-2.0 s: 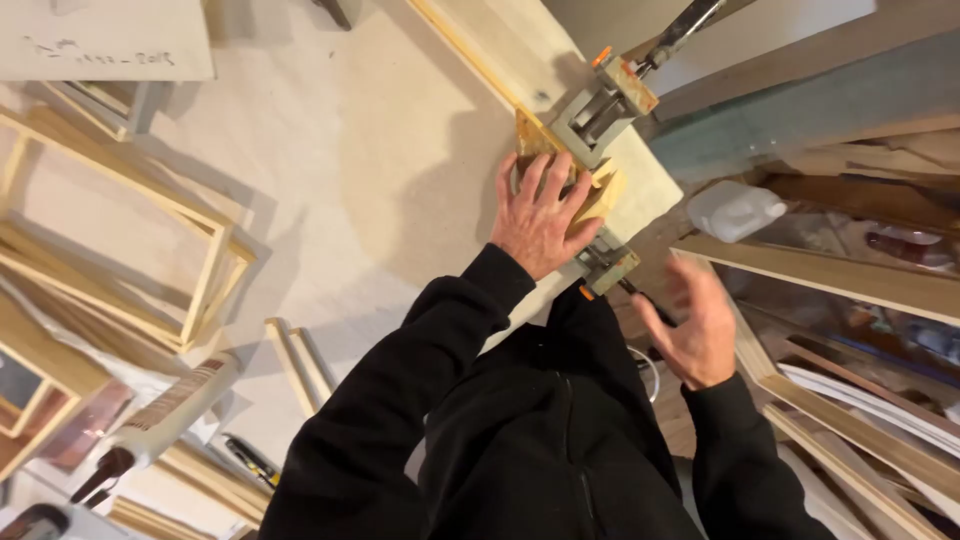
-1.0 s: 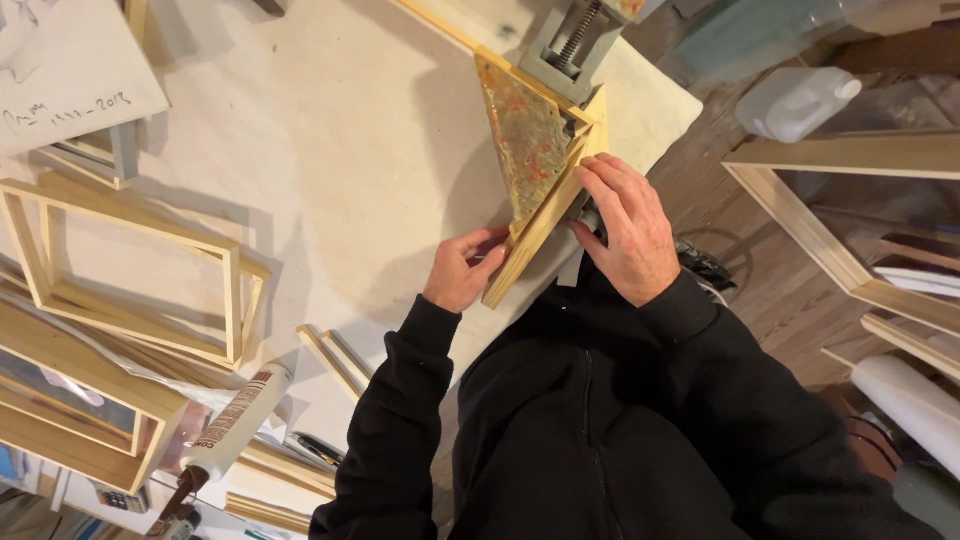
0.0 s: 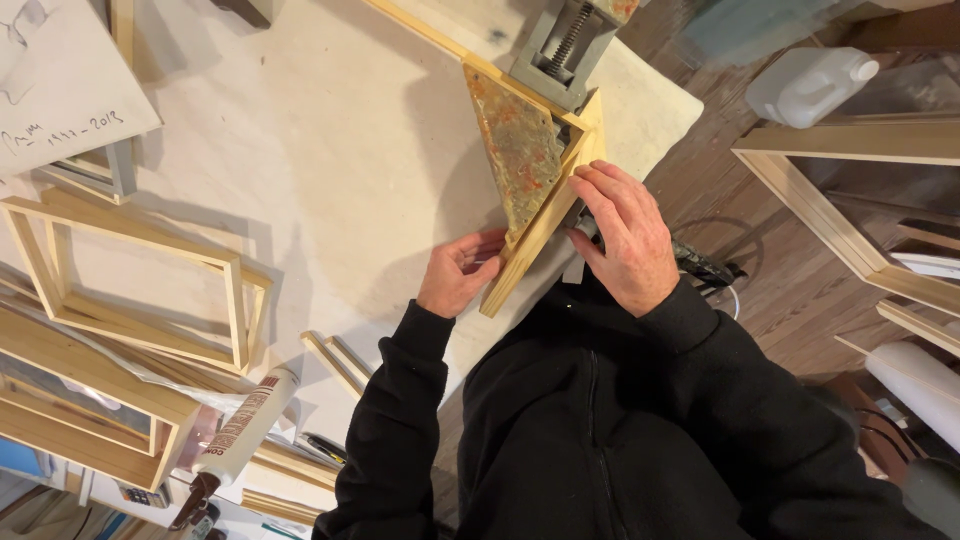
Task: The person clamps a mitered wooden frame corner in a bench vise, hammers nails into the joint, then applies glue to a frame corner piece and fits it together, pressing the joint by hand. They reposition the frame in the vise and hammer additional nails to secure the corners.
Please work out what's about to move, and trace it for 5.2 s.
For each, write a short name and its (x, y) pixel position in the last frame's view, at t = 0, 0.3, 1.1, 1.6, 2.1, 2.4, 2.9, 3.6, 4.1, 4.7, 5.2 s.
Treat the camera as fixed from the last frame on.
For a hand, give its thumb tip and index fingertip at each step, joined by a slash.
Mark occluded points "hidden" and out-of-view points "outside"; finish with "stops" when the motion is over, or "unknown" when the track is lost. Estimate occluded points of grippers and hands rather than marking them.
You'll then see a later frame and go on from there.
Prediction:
short mitered wooden frame piece: (542, 225) (542, 227) (545, 217) (547, 217) (544, 219) (541, 221) (555, 215) (559, 216) stops
left hand: (500, 260)/(505, 232) (499, 261)/(506, 234) (498, 263)/(499, 238) (497, 261)/(497, 235) (496, 262)/(496, 236) (494, 259)/(496, 236) (494, 246)/(492, 216) (563, 198)/(588, 145) (565, 203)/(588, 151) stops
right hand: (576, 239)/(573, 179) (578, 239)/(575, 180) (589, 144)/(612, 125) (595, 140)/(613, 130) (626, 118)/(611, 125) (607, 132)/(605, 134) (605, 130)/(609, 132) (614, 119)/(613, 126) (730, 200)/(737, 215) (691, 274)/(703, 249) (690, 272)/(693, 248)

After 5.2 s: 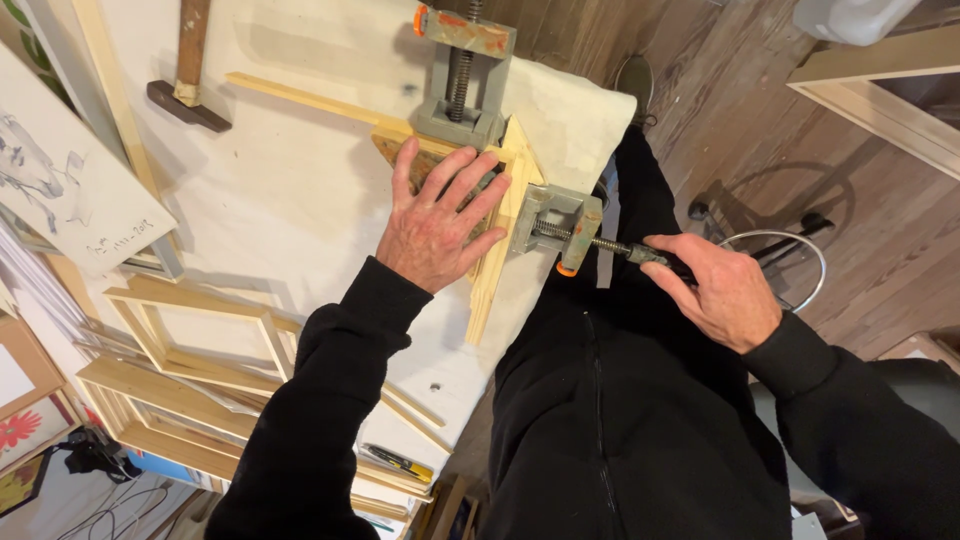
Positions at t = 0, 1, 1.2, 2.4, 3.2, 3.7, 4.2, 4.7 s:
short mitered wooden frame piece: (501, 243) (504, 240) (496, 238) (497, 240) (481, 260) (483, 258) (486, 257) (494, 253)
black vise screw handle: (666, 261) hidden hidden (644, 261) (657, 262) (662, 263) stops
right hand: (650, 271)/(655, 243) (586, 202)/(586, 146) (543, 202)/(547, 142) (588, 165)/(587, 172) (519, 227)/(521, 179) (650, 281)/(654, 262) (554, 350)/(555, 312) (483, 299)/(486, 277)

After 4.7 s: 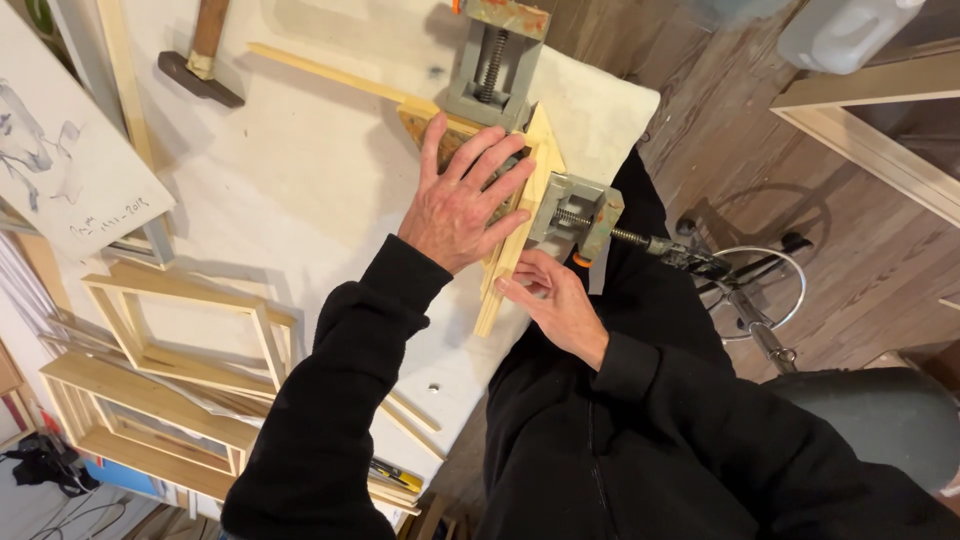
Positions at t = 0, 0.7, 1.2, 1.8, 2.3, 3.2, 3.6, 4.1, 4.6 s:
short mitered wooden frame piece: (516, 237) (514, 237) (513, 237) (509, 236) (507, 237) (511, 238) (507, 243) (484, 261) (484, 261)
black vise screw handle: (687, 258) (687, 258) (687, 258) (679, 257) (673, 256) (667, 264) (668, 264) (677, 269) (692, 267)
left hand: (528, 212)/(529, 161) (528, 210)/(530, 161) (528, 212)/(529, 161) (525, 212)/(523, 163) (522, 211)/(524, 162) (522, 219)/(525, 168) (520, 220)/(523, 172) (554, 160)/(552, 108) (562, 183)/(558, 143)
right hand: (500, 284)/(502, 264) (502, 284)/(505, 255) (501, 284)/(504, 257) (630, 289)/(649, 256) (665, 271)/(673, 245) (636, 265)/(664, 267) (640, 280)/(669, 286) (640, 280)/(662, 279) (647, 282)/(667, 290)

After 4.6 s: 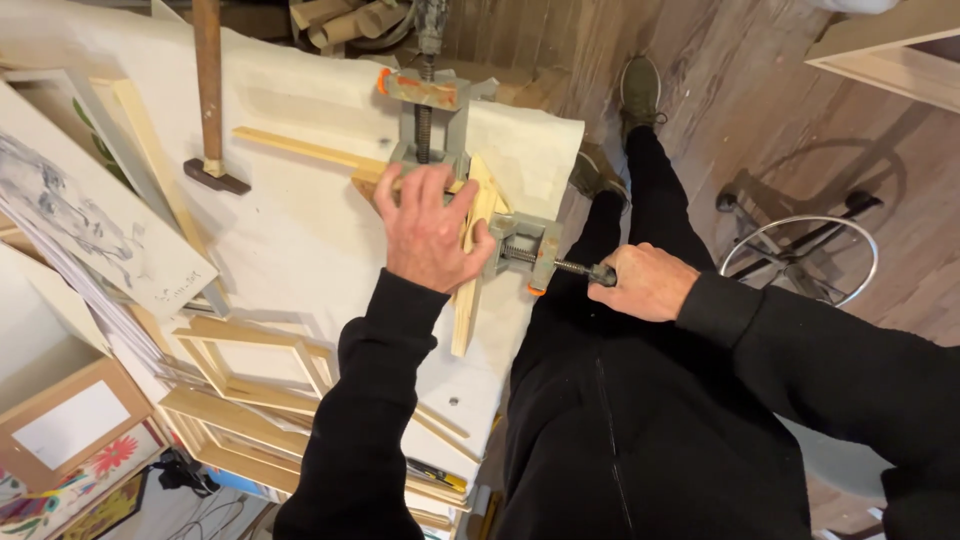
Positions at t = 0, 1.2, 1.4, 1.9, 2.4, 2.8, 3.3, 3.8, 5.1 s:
black vise screw handle: (624, 279) (506, 366) (515, 354) (487, 448) stops
black vise screw handle: (430, 25) (484, 44) (475, 24) outside outside outside (393, 28) stops
small clump of nails: (453, 401) (453, 401) (453, 401) (453, 401) (442, 387) (456, 450) outside outside hidden
small nail: hidden hidden hidden hidden hidden hidden hidden outside (463, 377)
left hand: (479, 222)/(469, 189) (585, 282)/(608, 314) (591, 268)/(614, 285) (571, 320)/(572, 312) (450, 400)/(437, 390) (456, 460)/(451, 447) outside/(452, 529) outside (463, 385)/(447, 386)
right hand: (596, 294)/(623, 298) (483, 71)/(484, 41) (485, 60)/(492, 27) outside (473, 176)/(467, 162) (435, 499)/(422, 487) outside outside (452, 367)/(442, 368)

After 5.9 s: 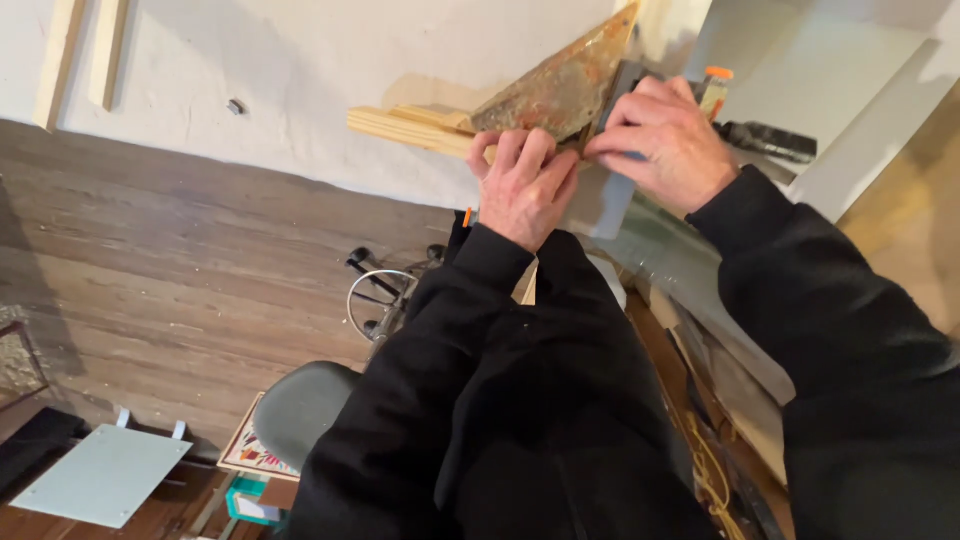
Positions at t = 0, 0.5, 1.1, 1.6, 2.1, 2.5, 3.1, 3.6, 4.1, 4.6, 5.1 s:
wooden-handled hammer: hidden hidden (897, 136) (647, 257) (637, 251) (623, 245) (626, 248) (636, 241) (646, 246) (663, 240) (626, 210)
left hand: (574, 167)/(570, 160) (568, 162)/(566, 151) (573, 167)/(568, 162) (570, 157)/(566, 153) (569, 161)/(567, 152) (574, 166)/(570, 151) (572, 159)/(569, 151) (574, 156)/(568, 152) (558, 153)/(556, 143) (557, 151)/(559, 59) (552, 152)/(566, 63)

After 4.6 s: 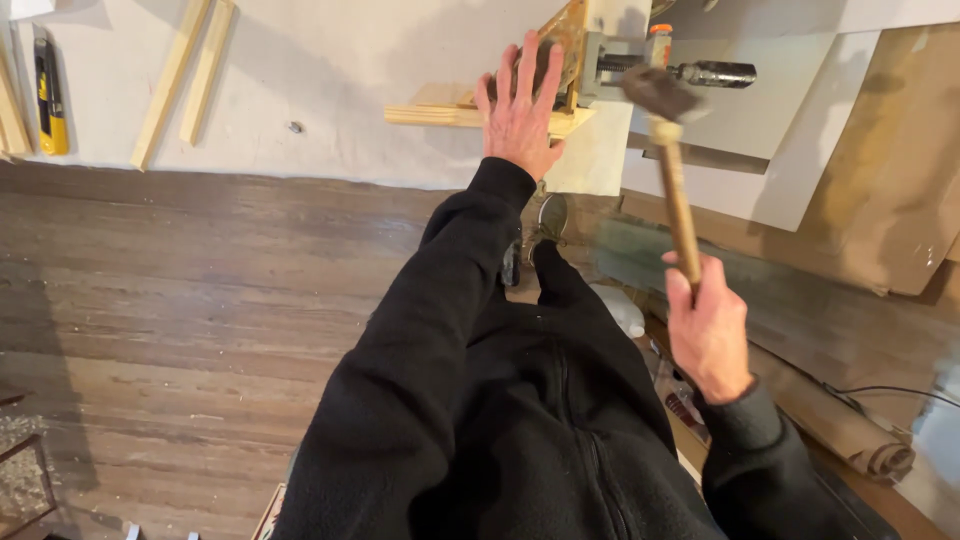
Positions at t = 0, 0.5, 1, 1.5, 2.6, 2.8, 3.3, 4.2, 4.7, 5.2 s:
wooden-handled hammer: (675, 183) (634, 171) (618, 170) (664, 172) (674, 178) (625, 186) outside hidden hidden hidden
black vise screw handle: (511, 264) hidden hidden hidden hidden hidden hidden (552, 254) (554, 255) (545, 259)
black vise screw handle: (718, 73) (718, 73) (718, 73) (718, 73) (718, 73) (718, 73) (718, 73) (774, 83) (758, 65) (762, 41)
left hand: (560, 138)/(555, 44) (556, 139)/(561, 46) (559, 141)/(561, 43) (558, 132)/(561, 41) (559, 138)/(569, 43) (561, 139)/(571, 40) (551, 193)/(539, 162) (567, 233)/(556, 252) (575, 253)/(561, 258) (538, 258)/(549, 256)
right hand: (676, 269)/(679, 254) (643, 250)/(652, 250) (641, 255)/(653, 254) (655, 251)/(661, 248) (662, 257)/(675, 264) (649, 254)/(665, 261) (809, 55)/(812, 68) (730, 129)/(762, 123) (738, 80)/(738, 94) (750, 60)/(745, 75)

